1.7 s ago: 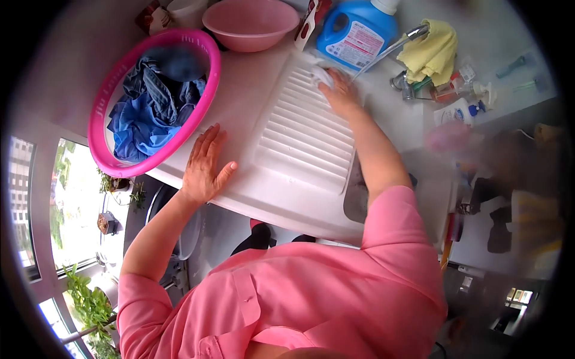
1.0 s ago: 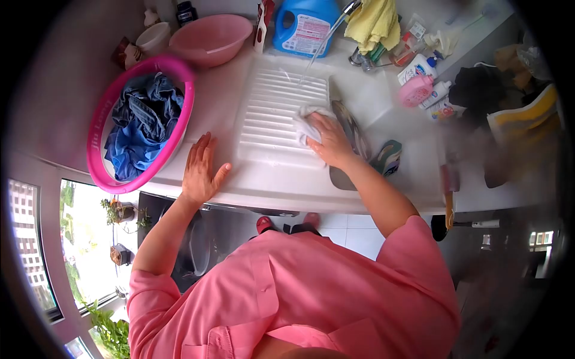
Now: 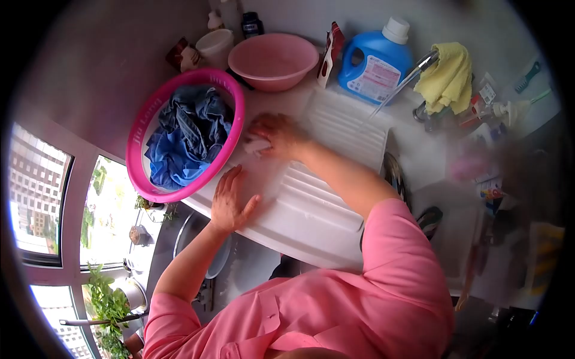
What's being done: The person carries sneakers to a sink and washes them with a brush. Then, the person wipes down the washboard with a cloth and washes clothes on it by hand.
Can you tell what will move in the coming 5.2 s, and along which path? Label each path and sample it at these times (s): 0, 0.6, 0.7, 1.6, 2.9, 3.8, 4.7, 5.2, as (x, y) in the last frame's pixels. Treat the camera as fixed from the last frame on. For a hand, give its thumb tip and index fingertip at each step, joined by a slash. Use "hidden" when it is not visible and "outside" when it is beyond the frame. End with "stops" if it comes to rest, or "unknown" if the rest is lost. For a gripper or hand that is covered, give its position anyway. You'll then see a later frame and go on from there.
small white-grey cloth: (257, 144) (362, 121) (381, 125) (428, 125) (404, 104) stops
left hand: (258, 199)/(243, 173) (261, 198)/(252, 175) (282, 197)/(282, 173) (371, 140)/(366, 116) (310, 185)/(295, 161) (226, 221)/(222, 194) (229, 217)/(231, 194) (230, 216)/(230, 193)
right hand: (264, 153)/(257, 134) (364, 129)/(369, 112) (379, 132)/(386, 117) (428, 126)/(437, 123) (305, 140)/(303, 119) (252, 217)/(241, 201) (309, 111)/(313, 98) (379, 135)/(386, 126)

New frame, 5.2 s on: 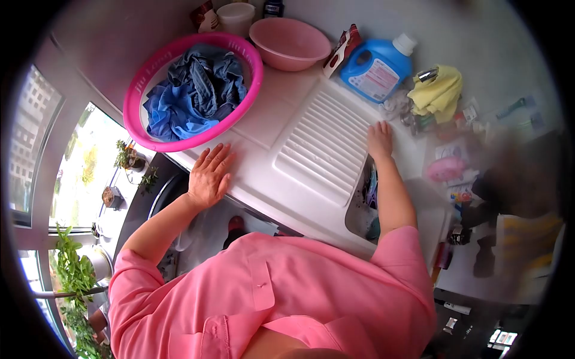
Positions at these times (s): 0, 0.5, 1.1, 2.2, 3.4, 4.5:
light blue shirt: (173, 113) (173, 113) (173, 113) (173, 113) (175, 72) hidden
left hand: (227, 177)/(232, 153) (295, 173)/(296, 145) (300, 171)/(302, 138) (236, 170)/(239, 134) (157, 161)/(137, 128) unknown
right hand: (369, 129)/(375, 122) (350, 115)/(351, 105) (297, 144)/(294, 127) (360, 164)/(361, 143) (179, 24)/(179, 15) unknown

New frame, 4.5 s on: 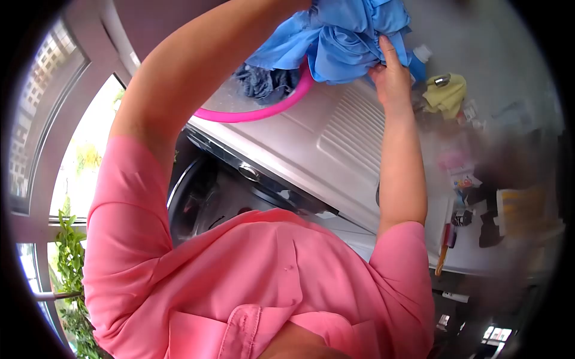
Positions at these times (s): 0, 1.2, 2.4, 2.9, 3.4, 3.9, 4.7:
light blue shirt: hidden (361, 129) (365, 146) (356, 162) (354, 160) (353, 147) (358, 142)

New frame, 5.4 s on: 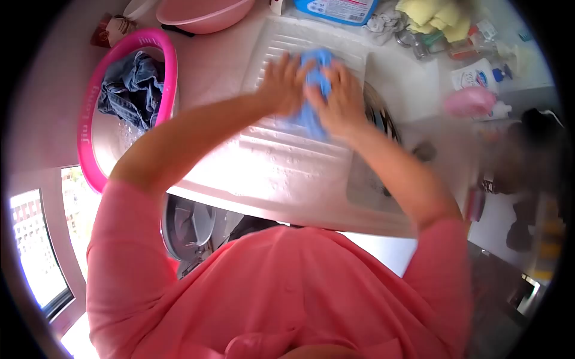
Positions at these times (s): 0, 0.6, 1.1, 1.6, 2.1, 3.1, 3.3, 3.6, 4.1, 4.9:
light blue shirt: (313, 92) (329, 84) (297, 185) (309, 165) (307, 156) (327, 126) (336, 101) (333, 157) (336, 170) (299, 156)
left hand: (304, 88)/(311, 58) (319, 73)/(331, 62) (308, 158)/(309, 128) (328, 140)/(326, 84) (325, 144)/(326, 79) (260, 158)/(239, 114) (247, 150)/(210, 68) (274, 96)/(249, 12) (239, 172)/(254, 128) (219, 97)/(221, 75)
right hand: (309, 85)/(321, 65) (348, 34)/(337, 38) (308, 163)/(317, 137) (316, 109)/(325, 78) (308, 113)/(326, 77) (513, 48)/(467, 2) unknown

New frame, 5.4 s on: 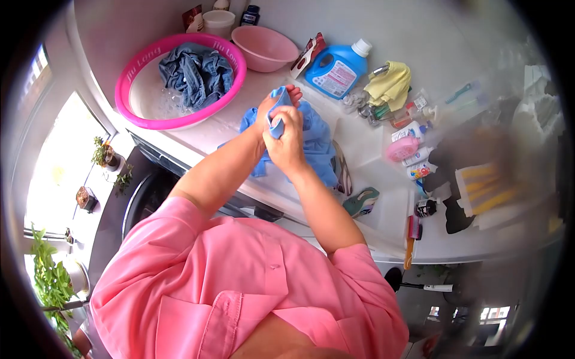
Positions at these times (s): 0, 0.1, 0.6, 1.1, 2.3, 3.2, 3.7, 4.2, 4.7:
light blue shirt: (305, 142) (292, 147) (293, 141) (289, 142) (295, 142) (301, 149) (299, 150) (317, 122) (323, 112)
left hand: (283, 92)/(294, 90) (287, 103)/(302, 103) (268, 122)/(284, 118) (270, 126)/(288, 124) (272, 118)/(288, 118) (283, 111)/(300, 106) (300, 126)/(308, 116) (268, 76)/(271, 70) (274, 61)/(270, 52)
right hand: (271, 124)/(278, 112) (289, 105)/(299, 96) (269, 126)/(276, 116) (277, 124)/(280, 115) (280, 120)/(287, 123) (294, 105)/(303, 93) (308, 99)/(312, 89) (385, 91)/(382, 97) (416, 86)/(408, 82)

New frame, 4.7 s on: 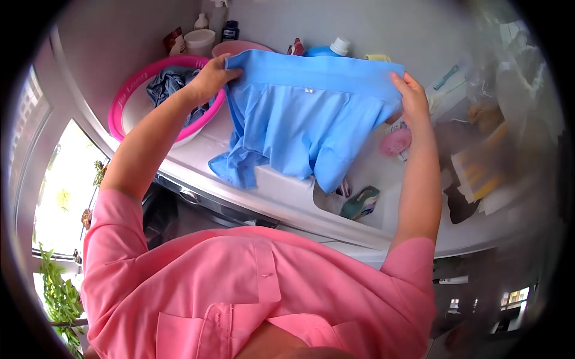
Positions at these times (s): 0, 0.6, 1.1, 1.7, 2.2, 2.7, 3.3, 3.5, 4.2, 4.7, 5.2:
light blue shirt: (301, 115) (299, 112) (298, 98) (274, 144) (262, 142) (264, 138) (249, 125) (253, 140) (256, 148) (260, 155) (256, 156)
left hand: (246, 71)/(244, 63) (228, 49)/(237, 55) outside (277, 99)/(274, 87) (243, 134)/(233, 119) (300, 102)/(298, 61) (234, 83)/(241, 79) (224, 134)/(226, 121) (238, 147)/(233, 140) (246, 121)/(253, 127) (267, 128)/(267, 133)
right hand: (394, 74)/(386, 72) (398, 74)/(390, 73) outside (299, 74)/(304, 71) (289, 165)/(298, 155) (314, 62)/(313, 59) (278, 127)/(286, 119) (299, 130)/(297, 128) (290, 148)/(293, 139) (233, 143)/(241, 140) (256, 123)/(259, 116)

